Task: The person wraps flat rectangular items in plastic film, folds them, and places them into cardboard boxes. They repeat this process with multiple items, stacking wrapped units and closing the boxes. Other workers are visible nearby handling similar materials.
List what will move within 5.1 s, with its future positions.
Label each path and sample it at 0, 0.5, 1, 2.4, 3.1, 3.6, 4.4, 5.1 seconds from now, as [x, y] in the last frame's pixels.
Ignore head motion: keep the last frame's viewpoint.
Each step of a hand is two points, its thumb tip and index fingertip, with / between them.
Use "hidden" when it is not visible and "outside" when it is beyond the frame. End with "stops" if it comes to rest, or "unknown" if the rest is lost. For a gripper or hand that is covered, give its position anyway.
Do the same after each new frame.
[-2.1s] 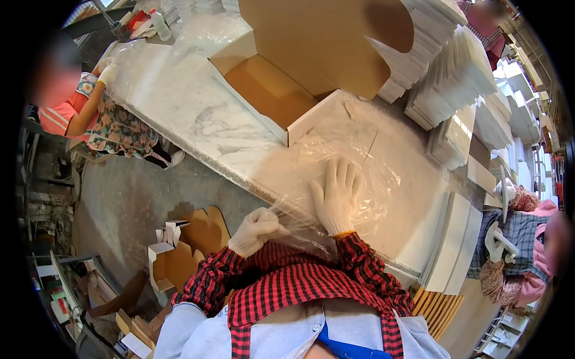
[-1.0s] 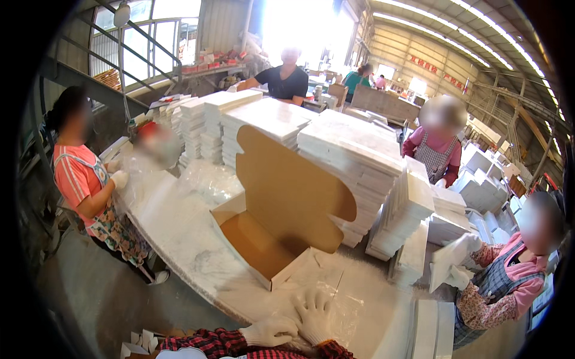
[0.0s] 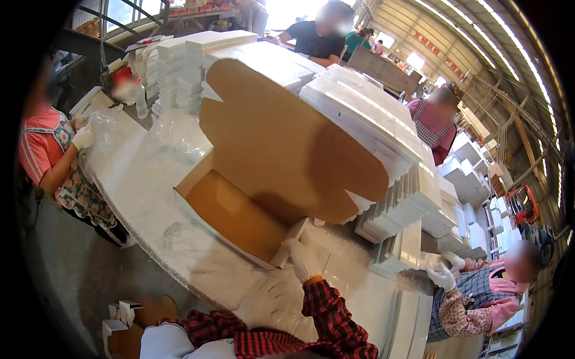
open cardboard box: [274, 175] [204, 188] [207, 162] stops
clear plastic film sheet: [301, 301] [266, 291] [294, 296] [307, 289] [299, 290] [307, 289] stops
left hand: [282, 312]/[287, 295] [279, 308]/[281, 294] [279, 290]/[285, 275] [280, 249]/[282, 231] [298, 282]/[308, 273] [295, 283]/[308, 265] [294, 285]/[302, 267] [298, 285]/[307, 266]
right hand: [287, 243]/[289, 236] [248, 219]/[254, 197] [316, 292]/[327, 273] [277, 296]/[305, 275] [284, 335]/[295, 309] [355, 313]/[376, 303] [400, 287]/[420, 282] [390, 234]/[414, 218]

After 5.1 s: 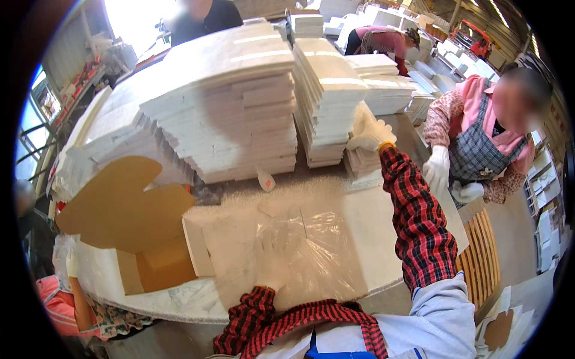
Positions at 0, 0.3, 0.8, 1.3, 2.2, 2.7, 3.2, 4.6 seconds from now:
clear plastic film sheet: [305, 256] [303, 256] [304, 254] [305, 255] [293, 268] [291, 259] [293, 261] [301, 255]
white marble tile: [364, 130] [361, 130] [387, 132] [419, 166] [328, 268] [294, 276] [302, 282] [308, 279]
left hand: [299, 259]/[293, 236] [299, 260]/[293, 237] [300, 261]/[293, 239] [295, 262]/[290, 237] [270, 246]/[272, 229] [258, 244]/[252, 223] [257, 243]/[251, 224] [252, 249]/[243, 229]
right hand: [349, 149]/[365, 114] [356, 145]/[366, 117] [386, 129]/[376, 121] [448, 197]/[412, 168] [372, 301]/[347, 265] [348, 282]/[314, 270] [355, 281]/[324, 272] [326, 292]/[303, 277]

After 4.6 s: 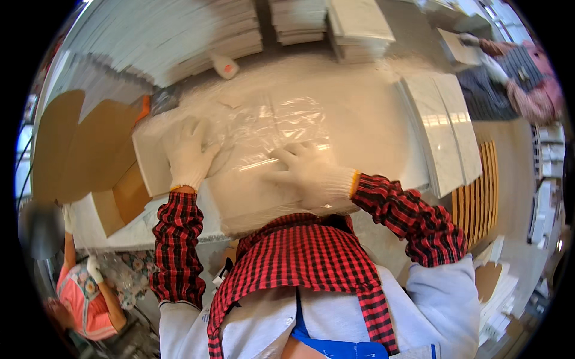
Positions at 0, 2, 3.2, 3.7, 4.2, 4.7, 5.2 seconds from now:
clear plastic film sheet: [274, 148] [248, 155] [257, 147] [263, 148] [253, 153] [254, 156] [257, 156]
white marble tile: [274, 180] [258, 183] [265, 185] [263, 181] [252, 185] stops
left hand: [214, 145]/[202, 123] [227, 204]/[202, 186] [205, 182]/[183, 169] [206, 140]/[199, 139] [195, 144]/[195, 142] [198, 139]/[198, 139] [198, 138]/[199, 137]
right hand: [299, 197]/[267, 177] [285, 199]/[257, 172] [278, 203]/[250, 177] [277, 202]/[249, 176] [279, 201]/[251, 175] [283, 199]/[253, 172] [277, 202]/[248, 175]

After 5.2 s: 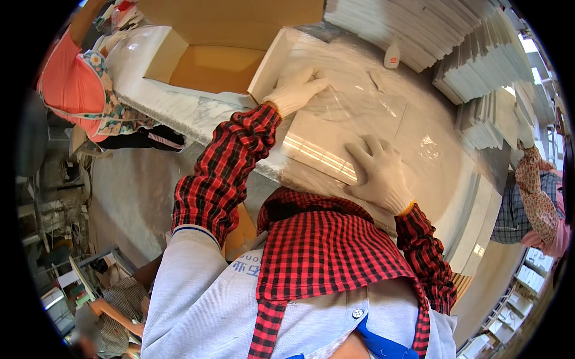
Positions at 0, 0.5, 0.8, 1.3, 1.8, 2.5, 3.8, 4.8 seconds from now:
clear plastic film sheet: [355, 139] [350, 154] [341, 165] [341, 165] [345, 169] [347, 169] [366, 178] [361, 180]
white marble tile: [337, 154] [349, 161] stops
white marble tile: hidden [501, 115] [501, 115] [501, 115] [501, 115] [501, 115] [501, 115] [495, 105]
left hand: [325, 84]/[319, 83] [300, 98]/[302, 86] [283, 147]/[289, 141] [290, 150]/[287, 139] [296, 158]/[295, 148] [289, 169]/[296, 160] [355, 166]/[364, 139] [350, 181]/[366, 167]
right hand: [350, 187]/[350, 147] [394, 164]/[395, 139] [383, 196]/[381, 187] [379, 195]/[382, 188] [386, 195]/[388, 189] [349, 172]/[356, 137] [331, 202]/[340, 175] [488, 89]/[503, 88]

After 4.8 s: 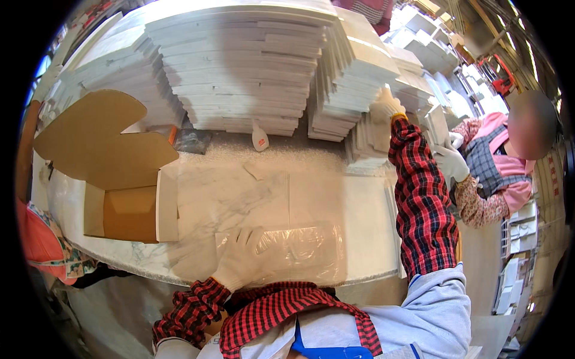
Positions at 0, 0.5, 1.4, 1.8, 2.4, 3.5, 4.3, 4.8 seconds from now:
clear plastic film sheet: [283, 253] [283, 256] [280, 250] [274, 254] [275, 264] stops
white marble tile: [382, 112] [388, 120] [355, 238] [272, 229] [258, 242] [275, 247] [269, 239] [271, 226]
left hand: [270, 263]/[277, 247] [267, 257]/[275, 246] [264, 268]/[272, 250] [253, 284]/[246, 266] [237, 266]/[203, 236] [228, 256]/[210, 231] [226, 260]/[241, 221] [217, 251]/[234, 207]
right hand: [370, 101]/[386, 89] [376, 99]/[379, 94] [364, 267]/[359, 215] [298, 253]/[273, 212] [284, 252]/[255, 223] [319, 232]/[329, 210] [321, 253]/[299, 220] [325, 246]/[298, 217]

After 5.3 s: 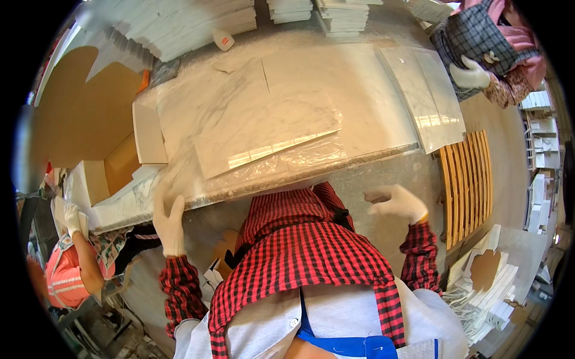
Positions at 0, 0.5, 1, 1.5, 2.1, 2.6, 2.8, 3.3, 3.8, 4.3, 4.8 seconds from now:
clear plastic film sheet: [279, 166] [269, 185] [247, 124] [251, 113] [242, 129] [245, 110] [257, 112] [248, 109] [248, 118] [259, 122] [233, 108]
white marble tile: [268, 135] [268, 135] [268, 135] [268, 135] [264, 141] [254, 136] [264, 140] stops
white marble tile: hidden hidden hidden hidden hidden outside outside outside outside [425, 61] [253, 150]
left hand: [186, 202]/[166, 185] [259, 213]/[264, 216] [170, 128]/[173, 118] [209, 121]/[190, 108] [212, 122]/[202, 112] [210, 135]/[215, 125] [208, 140]/[212, 134] [207, 141]/[210, 133] [203, 144]/[205, 135] [215, 128]/[220, 121] [191, 122]/[204, 112]
right hand: [373, 217]/[368, 187] [335, 212]/[333, 217] [286, 45]/[273, 53] [281, 50]/[269, 60] [289, 117]/[276, 106] [277, 106]/[273, 103] [315, 84]/[313, 84] outside outside [428, 63]/[426, 49] [315, 169]/[278, 116]

